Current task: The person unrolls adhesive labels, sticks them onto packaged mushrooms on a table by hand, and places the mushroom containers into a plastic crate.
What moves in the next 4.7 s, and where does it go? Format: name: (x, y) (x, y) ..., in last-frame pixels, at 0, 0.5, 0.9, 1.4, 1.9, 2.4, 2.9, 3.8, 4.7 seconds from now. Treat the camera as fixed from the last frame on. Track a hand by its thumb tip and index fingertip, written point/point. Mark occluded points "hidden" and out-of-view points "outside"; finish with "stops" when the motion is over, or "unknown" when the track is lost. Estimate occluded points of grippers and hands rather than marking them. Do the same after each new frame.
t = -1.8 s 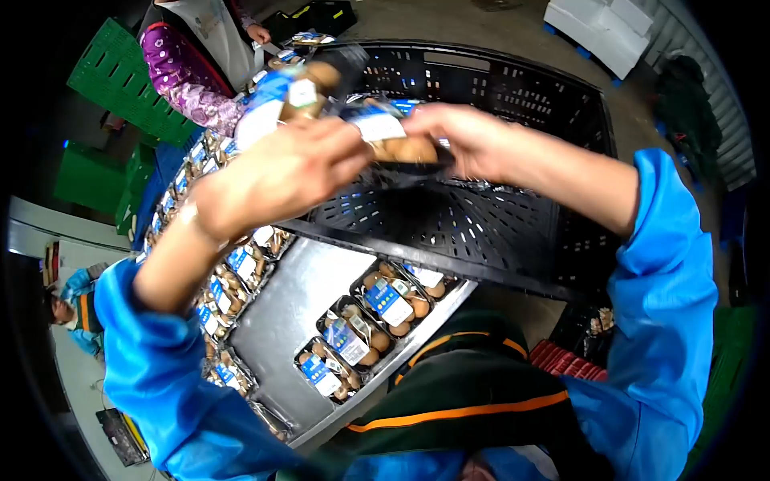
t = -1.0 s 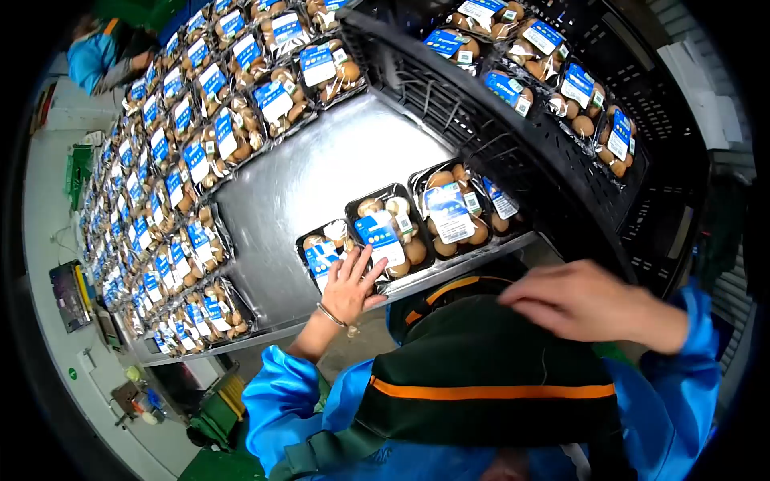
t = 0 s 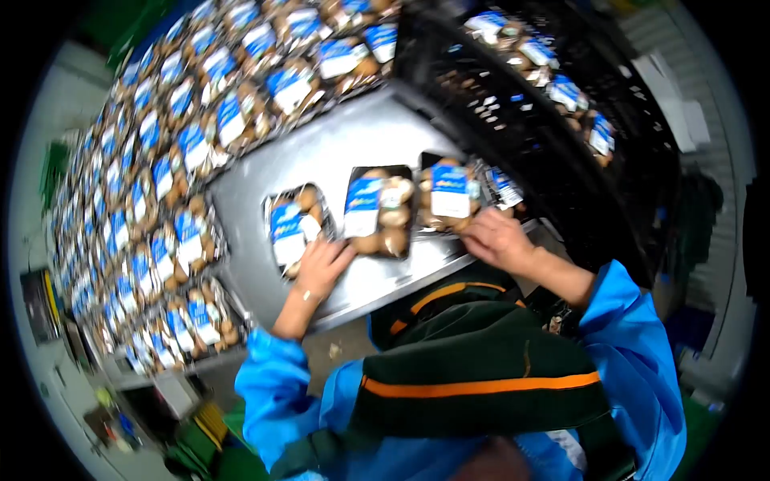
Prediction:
wrapped mushroom tray: (297, 228) hidden (573, 127) (546, 148) (545, 138) stops
wrapped mushroom tray: (378, 213) hidden (602, 176) (582, 178) (584, 161) (575, 172) (577, 177) hidden (576, 176)
wrapped mushroom tray: (449, 192) (693, 134) (597, 215) stops
wrapped mushroom tray: hidden hidden hidden hidden hidden hidden hidden (234, 109) (272, 221)
wrapped mushroom tray: hidden hidden hidden hidden hidden hidden hidden (290, 83) (334, 194)
left hand: (344, 260)/(352, 247) outside (592, 180)/(586, 164) (537, 137)/(524, 124) (501, 90)/(520, 73) (524, 108)/(514, 91) (525, 128)/(510, 117) (295, 144)/(284, 107) (307, 248)/(310, 240)
right hand: (474, 239)/(470, 232) (729, 194)/(729, 181) (637, 245)/(635, 219) (594, 226)/(580, 185) (583, 195)/(571, 149) (573, 212)/(571, 165) (593, 225)/(579, 190) (375, 120)/(367, 108) (339, 92)/(340, 92)

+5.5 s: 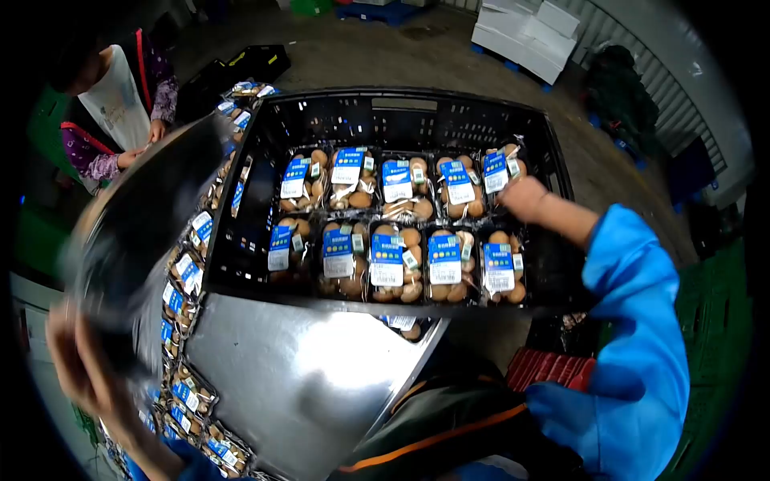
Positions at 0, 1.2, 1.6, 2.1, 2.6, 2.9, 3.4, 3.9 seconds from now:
wrapped mushroom tray: (120, 277) (260, 267) hidden hidden hidden hidden hidden hidden
wrapped mushroom tray: (168, 186) (296, 179) hidden hidden hidden hidden hidden hidden
wrapped mushroom tray: hidden hidden outside outside outside outside outside (197, 445)
wrapped mushroom tray: hidden hidden (218, 466) (218, 466) (217, 464) (230, 460) (222, 472) (245, 255)
wrapped mushroom tray: hidden hidden (222, 447) (222, 447) (219, 444) (225, 435) (226, 454) (454, 282)
left hand: (81, 326)/(85, 316) (247, 371)/(242, 366) outside outside outside outside outside (174, 475)/(176, 471)
right hand: (521, 205)/(514, 200) (352, 171)/(359, 144) (175, 282)/(166, 255) (238, 469)/(229, 477) (240, 470)/(238, 472) (250, 461)/(245, 463) (236, 473)/(231, 470) (428, 298)/(420, 270)

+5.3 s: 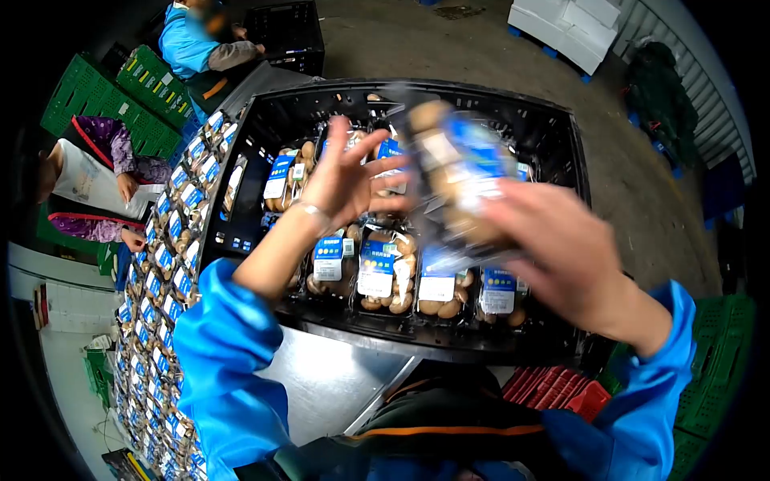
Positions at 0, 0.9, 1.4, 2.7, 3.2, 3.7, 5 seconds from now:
wrapped mushroom tray: (387, 162) (449, 158) (459, 183) (459, 183) hidden hidden hidden
wrapped mushroom tray: (457, 174) (510, 179) (520, 183) (516, 174) hidden hidden hidden
wrapped mushroom tray: hidden hidden hidden hidden (190, 389) (190, 389) (236, 411)
wrapped mushroom tray: hidden hidden hidden hidden (196, 366) (196, 366) (232, 372)
left hand: (373, 136)/(390, 144) (436, 210)/(472, 170) (385, 199)/(410, 183) (341, 216)/(317, 160) (259, 439)/(235, 428) (226, 461)/(215, 456) (236, 468)/(233, 465)
right hand: (514, 263)/(498, 207) (525, 139)/(534, 144) (538, 162)/(532, 141) (496, 221)/(486, 171) (212, 424)/(198, 415) (206, 400)/(193, 398) (249, 401)/(243, 403)

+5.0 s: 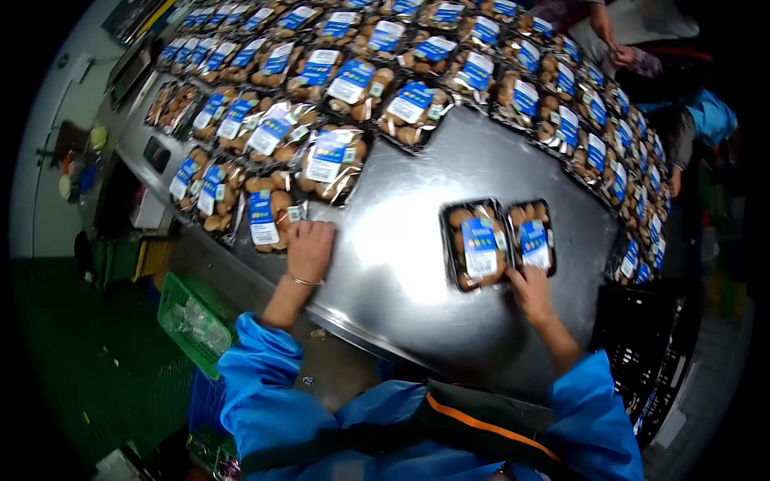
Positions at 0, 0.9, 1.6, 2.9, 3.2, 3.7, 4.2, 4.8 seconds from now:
wrapped mushroom tray: (272, 213) (293, 205) (706, 206) (618, 284) (628, 290) (643, 299) (635, 275) (621, 279)
wrapped mushroom tray: (333, 160) (371, 207) (706, 245) (627, 336) (626, 334) (620, 330) stops
wrapped mushroom tray: (475, 244) (472, 264) (697, 422) hidden hidden hidden hidden hidden
wrapped mushroom tray: (532, 238) (528, 262) (669, 432) hidden hidden hidden hidden hidden
left hand: (322, 228)/(324, 222) (332, 247)/(337, 228) (710, 302)/(708, 300) (652, 291)/(657, 273) (659, 306)/(669, 281) (672, 334)/(676, 316) (639, 326)/(650, 310) (675, 307)/(688, 286)
right hand: (515, 280)/(508, 270) (511, 305)/(504, 295) (666, 470)/(674, 460) (632, 384)/(633, 378) (647, 356)/(646, 357) (650, 356)/(651, 350) (629, 380)/(631, 373) (631, 461)/(638, 457)

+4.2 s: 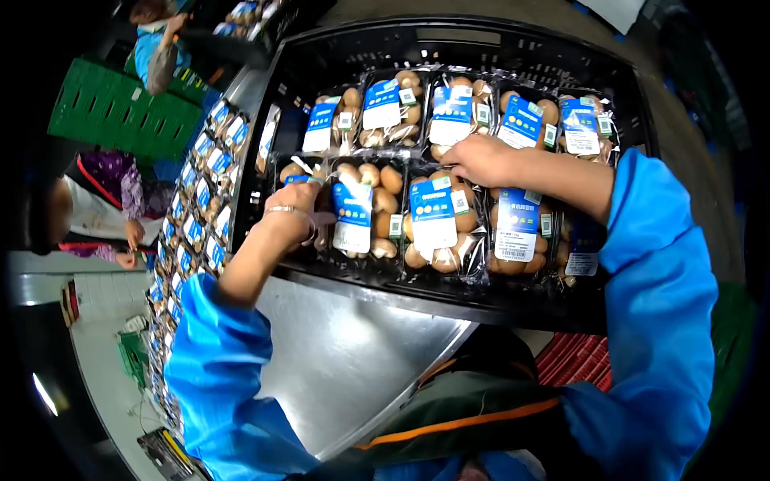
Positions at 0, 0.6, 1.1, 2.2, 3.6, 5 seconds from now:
black plastic crate: (445, 174) (445, 174) (422, 199) (355, 392) (340, 371) (340, 371)
wrapped mushroom tray: (298, 192) (313, 205) (313, 205) hidden hidden hidden
wrapped mushroom tray: hidden hidden hidden hidden (583, 65) outside
wrapped mushroom tray: hidden hidden hidden hidden (593, 31) (676, 35)
left hand: (330, 218)/(316, 184) (260, 199)/(235, 166) (249, 250)/(240, 242) (289, 402)/(273, 373) (589, 168)/(588, 147) unknown
right hand: (458, 171)/(451, 161) (655, 164)/(655, 127) (646, 222)/(634, 168) outside (617, 85)/(604, 74) outside

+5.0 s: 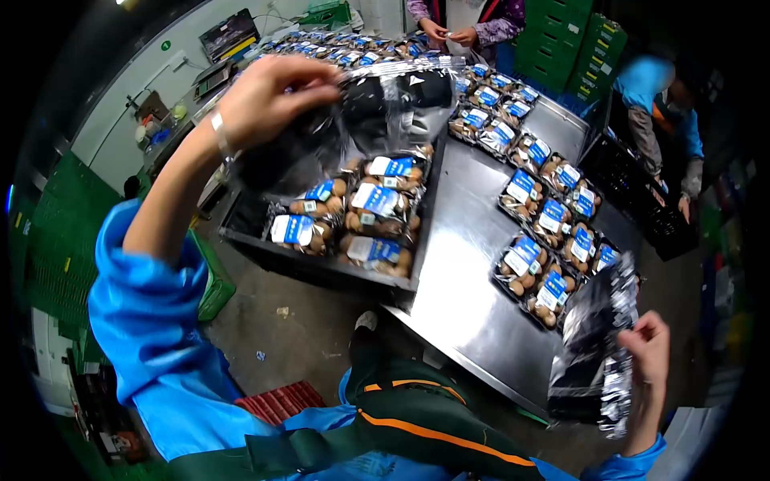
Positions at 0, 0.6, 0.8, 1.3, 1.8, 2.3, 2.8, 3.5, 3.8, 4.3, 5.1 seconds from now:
wrapped mushroom tray: (289, 144) (334, 122) (334, 122) (334, 122) (340, 114) (337, 108) (335, 124) hidden hidden hidden hidden
wrapped mushroom tray: (397, 102) (340, 87) (332, 86) (341, 85) (339, 86) (339, 86) (339, 86) hidden hidden hidden hidden
wrapped mushroom tray: (602, 301) (373, 57) (387, 90) (388, 90) (388, 90) (388, 90) (388, 90) hidden hidden hidden hidden
wrapped mushroom tray: (590, 379) (369, 93) (384, 118) (367, 112) (356, 102) (356, 102) (356, 102) hidden hidden hidden hidden
wrapped mushroom tray: (521, 265) (521, 265) (521, 265) (521, 265) (521, 265) (521, 265) (521, 265) (521, 265) (521, 265) (526, 255) (322, 136)
wrapped mushroom tray: (552, 296) (552, 296) (552, 296) (552, 296) (552, 296) (552, 296) (552, 296) (552, 296) (552, 296) (553, 291) (325, 169)
wrapped mushroom tray: (584, 310) (584, 310) (584, 310) (584, 310) (584, 310) (584, 310) (584, 310) (584, 310) (584, 310) (584, 306) (422, 67)
wrapped mushroom tray: (606, 333) (606, 333) (606, 333) (606, 333) (606, 333) (606, 333) (606, 333) (606, 333) (606, 333) (602, 332) (450, 113)
left hand: (333, 96)/(334, 83) (311, 107)/(317, 104) (318, 120)/(326, 90) (320, 93)/(329, 89) (326, 127)/(350, 110) (326, 110)/(333, 103) (341, 111)/(341, 86) (391, 111)/(402, 85) (503, 306)/(532, 295) (524, 296)/(534, 300) (295, 144)/(305, 151)
right hand: (621, 336)/(637, 333) (382, 62)/(385, 58) (382, 106)/(386, 104) (376, 125)/(379, 117) (346, 156)/(350, 152) (320, 150)/(330, 151) (370, 134)/(366, 113) (533, 240)/(539, 226) (576, 344)/(594, 328) (578, 336)/(581, 330) (386, 97)/(393, 97)

